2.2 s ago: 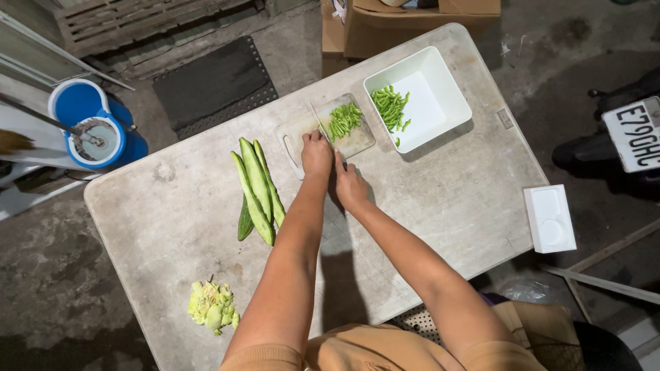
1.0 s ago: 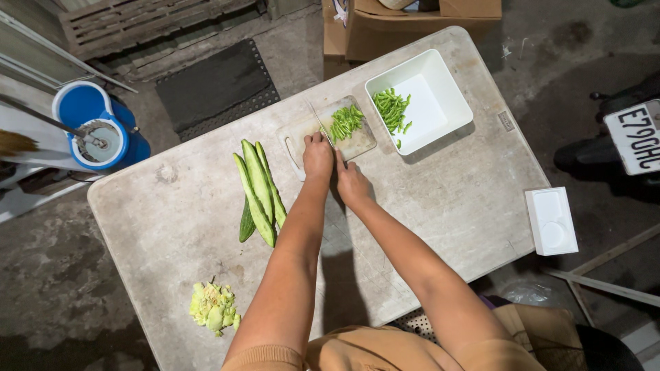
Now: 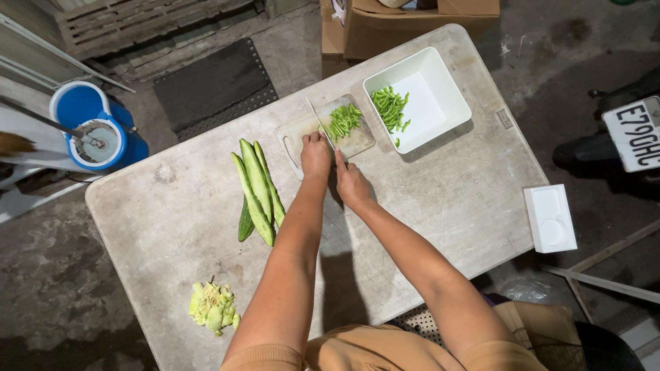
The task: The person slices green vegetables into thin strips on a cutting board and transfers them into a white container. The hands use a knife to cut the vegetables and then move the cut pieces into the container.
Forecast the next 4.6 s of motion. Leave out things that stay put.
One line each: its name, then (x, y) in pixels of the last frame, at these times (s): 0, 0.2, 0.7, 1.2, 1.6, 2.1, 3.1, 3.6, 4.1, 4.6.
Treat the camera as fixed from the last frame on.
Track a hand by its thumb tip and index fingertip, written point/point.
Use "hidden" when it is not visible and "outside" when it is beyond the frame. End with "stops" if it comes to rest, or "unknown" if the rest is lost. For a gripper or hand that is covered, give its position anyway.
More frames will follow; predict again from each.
kitchen knife: (325, 132) (326, 132) (330, 134) (334, 130) (332, 125) (334, 126) (345, 120) (329, 129) stops
left hand: (327, 143)/(323, 130) (327, 143)/(324, 132) (323, 140)/(322, 129) (320, 135)/(319, 128) (328, 137)/(330, 120) (323, 138)/(325, 112) (333, 138)/(334, 120) (320, 142)/(311, 126) (320, 136)/(318, 124) (322, 144)/(321, 127)
right hand: (337, 171)/(338, 150) (337, 171)/(337, 149) (340, 168)/(342, 149) (344, 164)/(357, 141) (345, 165)/(355, 145) (345, 165)/(355, 146) (351, 159)/(362, 142) (340, 166)/(343, 147) (341, 167)/(345, 145) (339, 170)/(340, 149)

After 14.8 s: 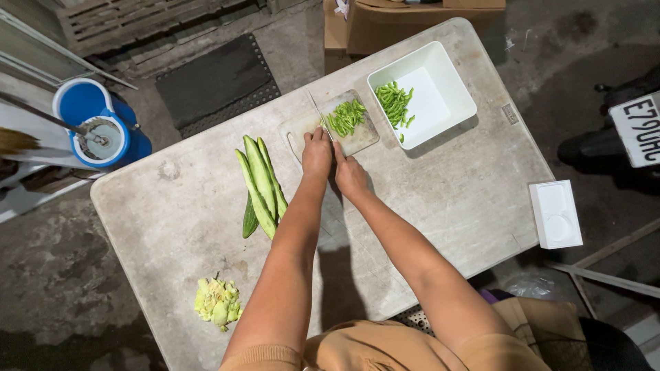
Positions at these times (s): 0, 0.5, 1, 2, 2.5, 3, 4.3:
kitchen knife: (324, 124) (328, 131) (337, 125) (329, 129) (328, 128) (326, 124) (331, 128)
right hand: (340, 164)/(335, 140) (341, 169)/(340, 149) (344, 163)/(349, 141) (341, 167)/(340, 146) (342, 167)/(340, 145) (344, 163)/(336, 139) (342, 166)/(343, 144)

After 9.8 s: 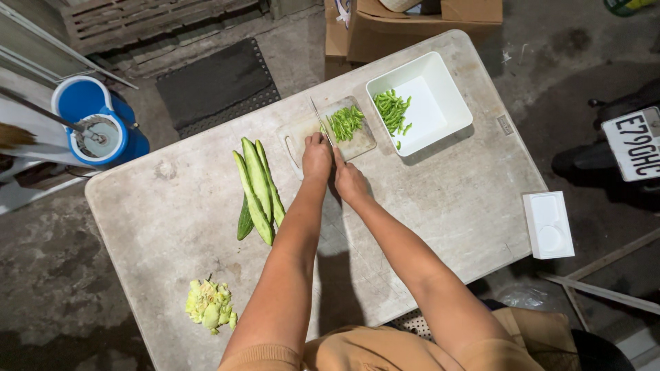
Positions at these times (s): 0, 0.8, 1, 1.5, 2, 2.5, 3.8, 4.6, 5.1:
left hand: (328, 145)/(327, 137) (323, 143)/(324, 137) (325, 140)/(325, 138) (325, 145)/(326, 136) (325, 139)/(324, 140) (325, 141)/(325, 138) (323, 138)/(322, 134) (327, 142)/(320, 118) (334, 150)/(330, 125)
right hand: (338, 168)/(336, 147) (336, 172)/(339, 150) (336, 173)/(338, 151) (336, 174)/(337, 152) (336, 171)/(335, 149) (336, 168)/(333, 146) (343, 167)/(352, 148) (341, 168)/(344, 152) (340, 170)/(340, 153)

